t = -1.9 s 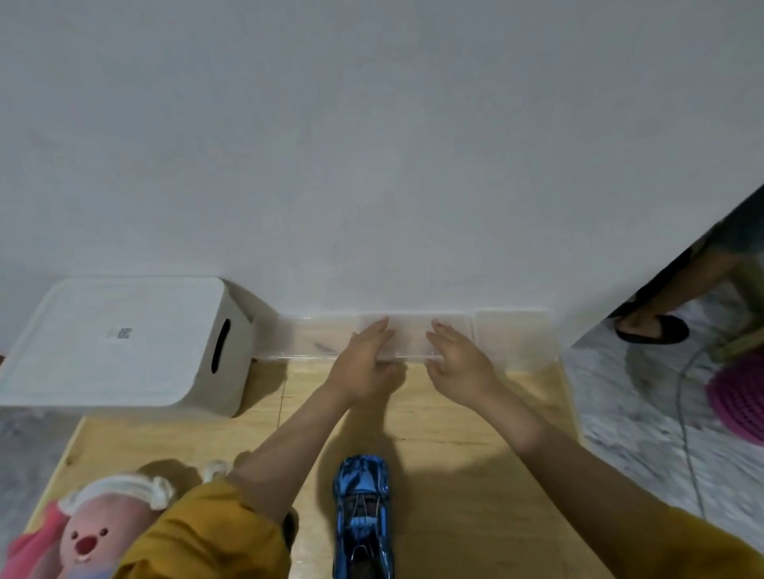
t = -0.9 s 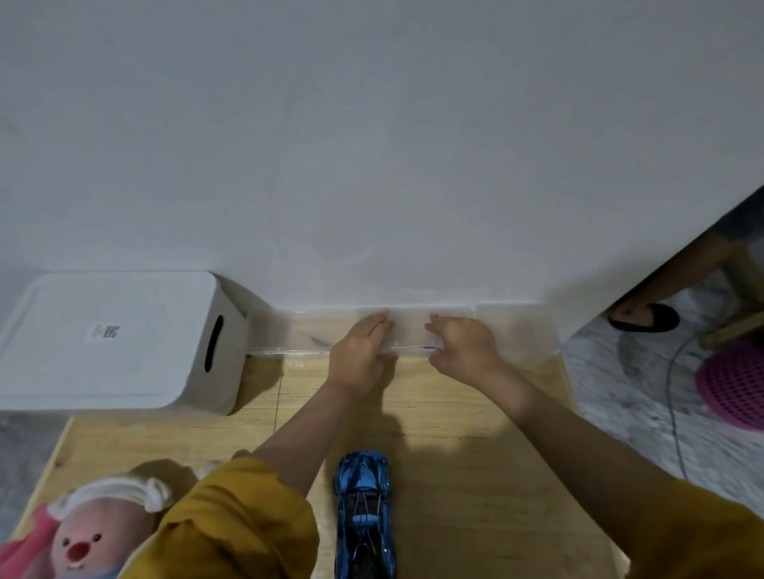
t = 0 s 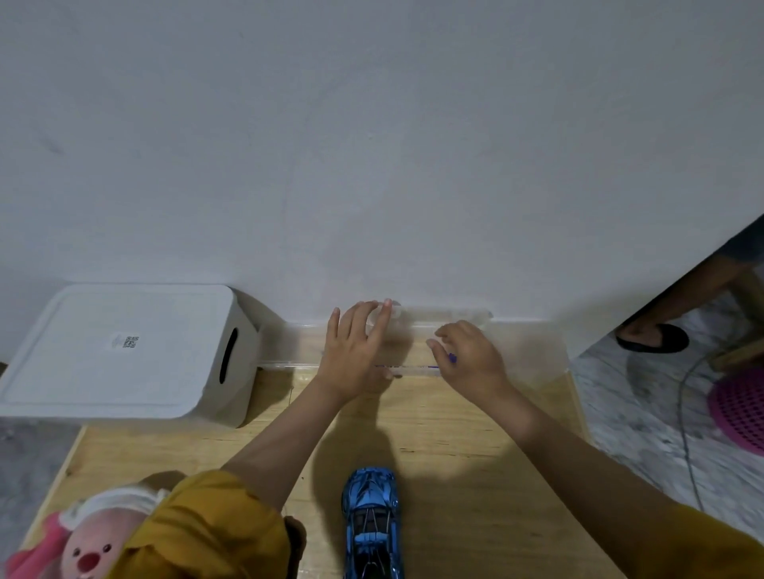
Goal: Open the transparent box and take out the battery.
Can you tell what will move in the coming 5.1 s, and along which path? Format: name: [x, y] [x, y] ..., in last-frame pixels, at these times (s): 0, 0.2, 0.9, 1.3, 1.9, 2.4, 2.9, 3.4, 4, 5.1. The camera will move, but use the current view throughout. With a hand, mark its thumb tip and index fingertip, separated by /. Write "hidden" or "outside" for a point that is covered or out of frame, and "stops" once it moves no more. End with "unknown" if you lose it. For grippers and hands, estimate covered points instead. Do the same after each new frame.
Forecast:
bunch of blue and white batteries: [451, 357] [434, 351] [421, 358] [398, 367] [393, 362] [402, 352] [423, 352] [446, 410] [443, 409] [454, 413]
left hand: [394, 387]/[382, 305] [394, 391]/[370, 308] [399, 374]/[369, 309] [398, 378]/[369, 305] [397, 377]/[369, 309] [397, 384]/[371, 304] [399, 375]/[369, 304] [399, 384]/[371, 307] [403, 378]/[372, 309] [372, 392]/[384, 365]
right hand: [431, 343]/[439, 340] [423, 350]/[431, 343] [404, 353]/[412, 362] [401, 358]/[395, 368] [389, 361]/[387, 367] [389, 364]/[389, 364] [415, 351]/[413, 350] [458, 416]/[447, 409] [443, 418]/[448, 381] [464, 367]/[432, 337]

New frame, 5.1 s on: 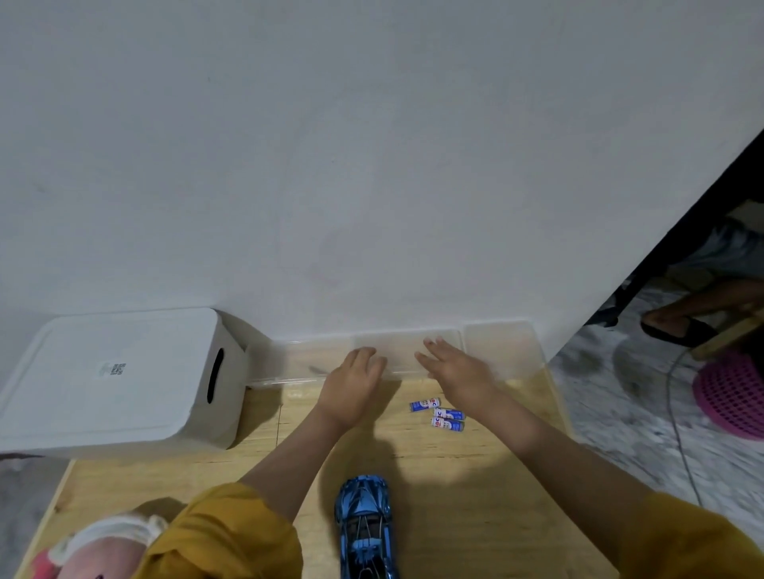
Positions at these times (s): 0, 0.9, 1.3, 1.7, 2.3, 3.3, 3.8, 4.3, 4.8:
transparent plastic box: [301, 362] [301, 362] [289, 361] [286, 361] [286, 362] [281, 364] [282, 357] [281, 358] [286, 364]
small black screwdriver: [318, 370] [318, 370] [318, 370] [318, 370] [318, 370] [318, 370] [319, 374] [318, 368] [338, 379]
left hand: [360, 402]/[370, 374] [321, 390]/[316, 346] [289, 378]/[277, 341] [292, 376]/[276, 341] [293, 375]/[277, 339] [299, 383]/[273, 329] [299, 375]/[269, 328] [297, 371]/[265, 327] [297, 374]/[258, 327]
right hand: [447, 370]/[414, 343] [400, 368]/[392, 343] [323, 374]/[317, 345] [330, 402]/[329, 371] [321, 375]/[325, 370] [315, 344]/[328, 343] [325, 369]/[321, 361] [330, 362]/[318, 367] [340, 383]/[338, 376]

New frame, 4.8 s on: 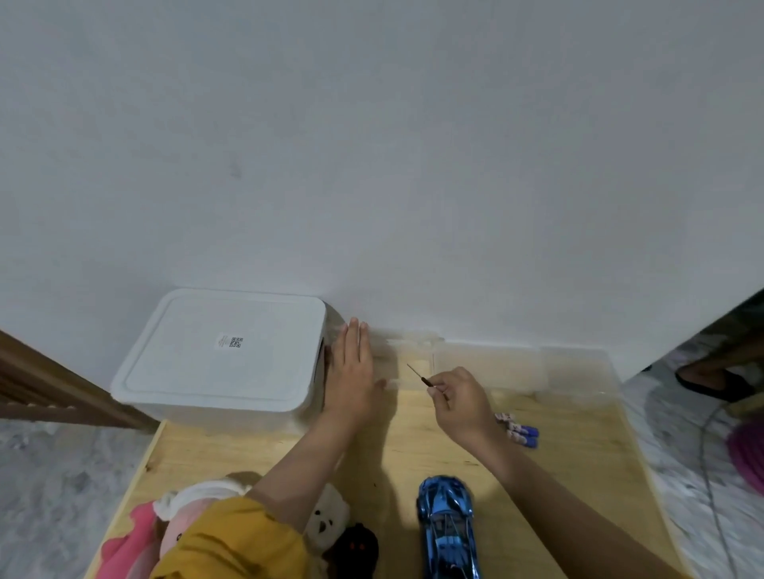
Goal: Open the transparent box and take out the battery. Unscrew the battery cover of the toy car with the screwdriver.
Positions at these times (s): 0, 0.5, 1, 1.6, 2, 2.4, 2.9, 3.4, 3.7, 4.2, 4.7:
transparent plastic box: [389, 359] [379, 461] stops
small black screwdriver: [425, 381] [473, 449] [508, 506] [487, 492] [472, 479] [480, 458] [476, 453] [472, 457] [489, 461] [509, 455] [502, 454]
blue toy car: [448, 531] [448, 531] [458, 549] [448, 493] [442, 483] [438, 460] [433, 455] [432, 451] [439, 448] [452, 452] [453, 454]
left hand: [387, 371]/[358, 321] [435, 452]/[402, 395] [496, 562]/[468, 482] [449, 501]/[430, 436] [441, 493]/[429, 428] [425, 472]/[433, 427] [431, 473]/[416, 414] [442, 479]/[421, 435] [449, 478]/[426, 438] [467, 489]/[441, 441] [468, 492]/[443, 444]
right hand: [432, 385]/[427, 378] [476, 459]/[472, 458] [510, 522]/[509, 522] [480, 503]/[467, 505] [463, 489]/[448, 489] [472, 467]/[461, 471] [473, 460]/[468, 467] [469, 465]/[471, 473] [489, 455]/[489, 450] [524, 449]/[511, 436] [519, 451]/[502, 439]

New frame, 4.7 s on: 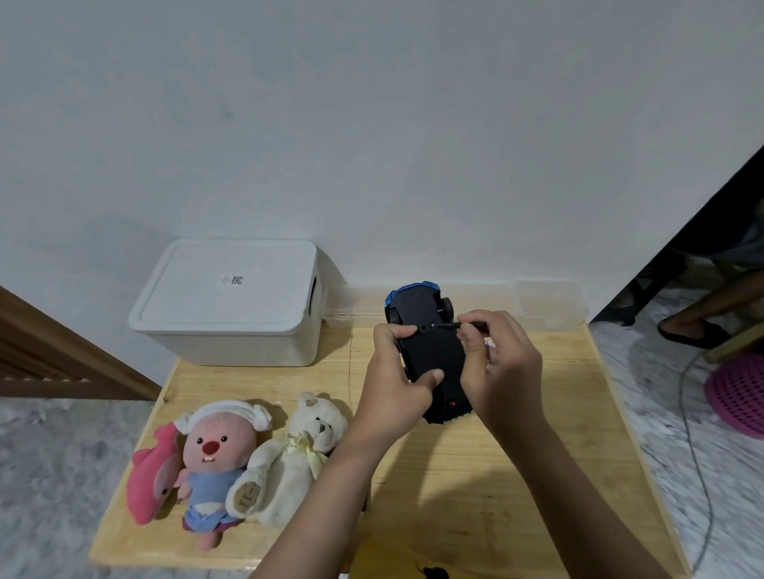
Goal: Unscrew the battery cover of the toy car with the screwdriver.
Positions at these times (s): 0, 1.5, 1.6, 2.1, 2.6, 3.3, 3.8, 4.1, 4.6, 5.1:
small black screwdriver: [461, 325] [441, 305] [438, 309] [432, 323] [428, 327] [434, 331] [486, 382] [490, 407] stops
blue toy car: [430, 352] [417, 356] [416, 358] [408, 367] [405, 371] [405, 373] [396, 382] [403, 390] [408, 389] [420, 378]
black battery cover: [431, 352] [416, 355] [415, 357] [406, 367] [403, 371] [402, 372] [395, 379] [403, 386] [409, 385] [420, 374]
left hand: [439, 370]/[417, 332] [423, 370]/[400, 332] [421, 373]/[399, 334] [415, 380]/[393, 344] [411, 383]/[387, 347] [409, 381]/[388, 349] [399, 390]/[379, 358] [405, 397]/[386, 364] [408, 397]/[392, 363] [421, 390]/[410, 354]
right hand: [475, 323]/[463, 320] [443, 311]/[450, 292] [436, 316]/[446, 298] [430, 324]/[443, 311] [425, 332]/[435, 314] [441, 331]/[452, 312] [489, 391]/[496, 385] [492, 412]/[493, 411] [478, 395]/[480, 383] [434, 371]/[433, 351]

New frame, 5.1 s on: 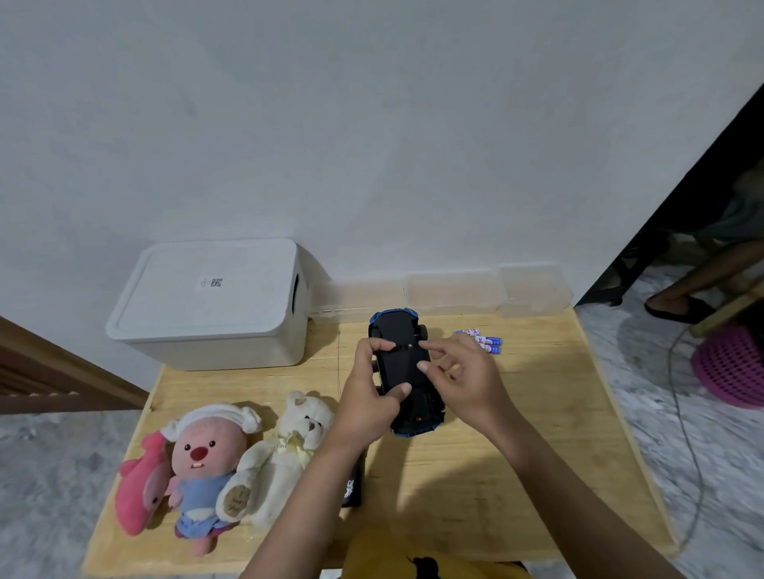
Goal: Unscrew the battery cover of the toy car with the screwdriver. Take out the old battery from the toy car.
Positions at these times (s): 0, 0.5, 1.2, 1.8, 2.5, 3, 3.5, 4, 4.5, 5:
black battery cover: [405, 368] [425, 359] [488, 447] [481, 452] stops
blue and white AA battery: hidden [399, 362] [393, 368] [407, 370] [406, 363] [412, 361] [438, 357] [446, 360] [454, 363] [463, 367]
blue and white AA battery: hidden [416, 384] [399, 391] [413, 391] [413, 384] [416, 384] [418, 384] [414, 377] [411, 374] [447, 353]
left hand: [407, 383]/[395, 348] [414, 394]/[404, 344] [398, 403]/[388, 353] [416, 406]/[400, 348] [428, 405]/[401, 341] [426, 406]/[405, 342] [428, 403]/[404, 341] [424, 398]/[397, 337] stops
right hand: [420, 363]/[418, 343] [441, 354]/[445, 345] [497, 442]/[503, 438] [450, 384]/[444, 378] [424, 365]/[419, 357] [428, 364]/[424, 358] [451, 354]/[446, 348] [446, 369]/[427, 371] [427, 360]/[426, 371] [446, 337]/[437, 337]

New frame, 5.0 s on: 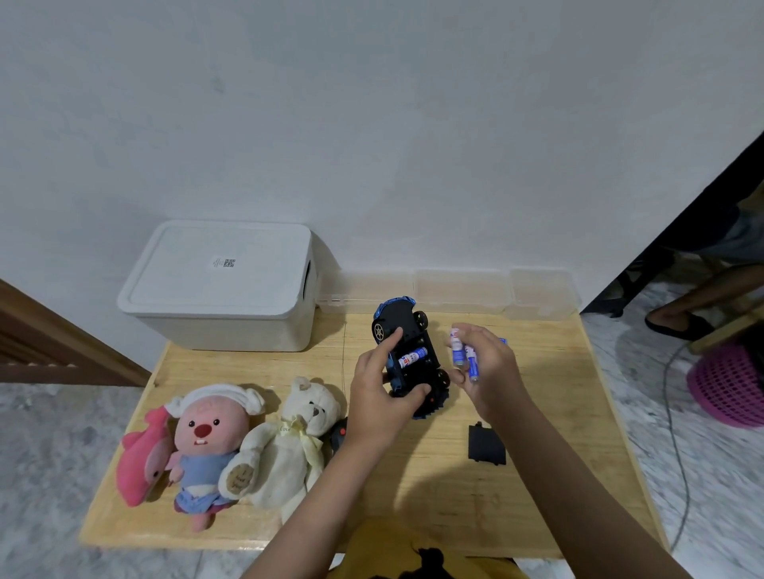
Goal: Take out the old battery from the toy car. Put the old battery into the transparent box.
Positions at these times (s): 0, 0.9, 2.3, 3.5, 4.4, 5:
blue toy car: [409, 357] [407, 358] [402, 358] [420, 406] [398, 400] [398, 400]
blue and white AA battery: [472, 363] [454, 363] hidden [476, 410] [542, 392] hidden
blue and white AA battery: [457, 349] hidden hidden [480, 393] [536, 383] hidden
blue and white AA battery: [413, 357] [413, 360] [411, 360] [469, 377] [538, 373] hidden
left hand: [426, 388]/[402, 327] [427, 392]/[402, 330] [429, 405]/[402, 331] [432, 442]/[417, 372] [480, 365]/[462, 326] [544, 314]/[535, 278]
right hand: [457, 332]/[448, 332] [424, 356]/[423, 357] [411, 364]/[427, 375] [467, 369]/[453, 368] [532, 337]/[516, 348] [569, 304]/[566, 282]

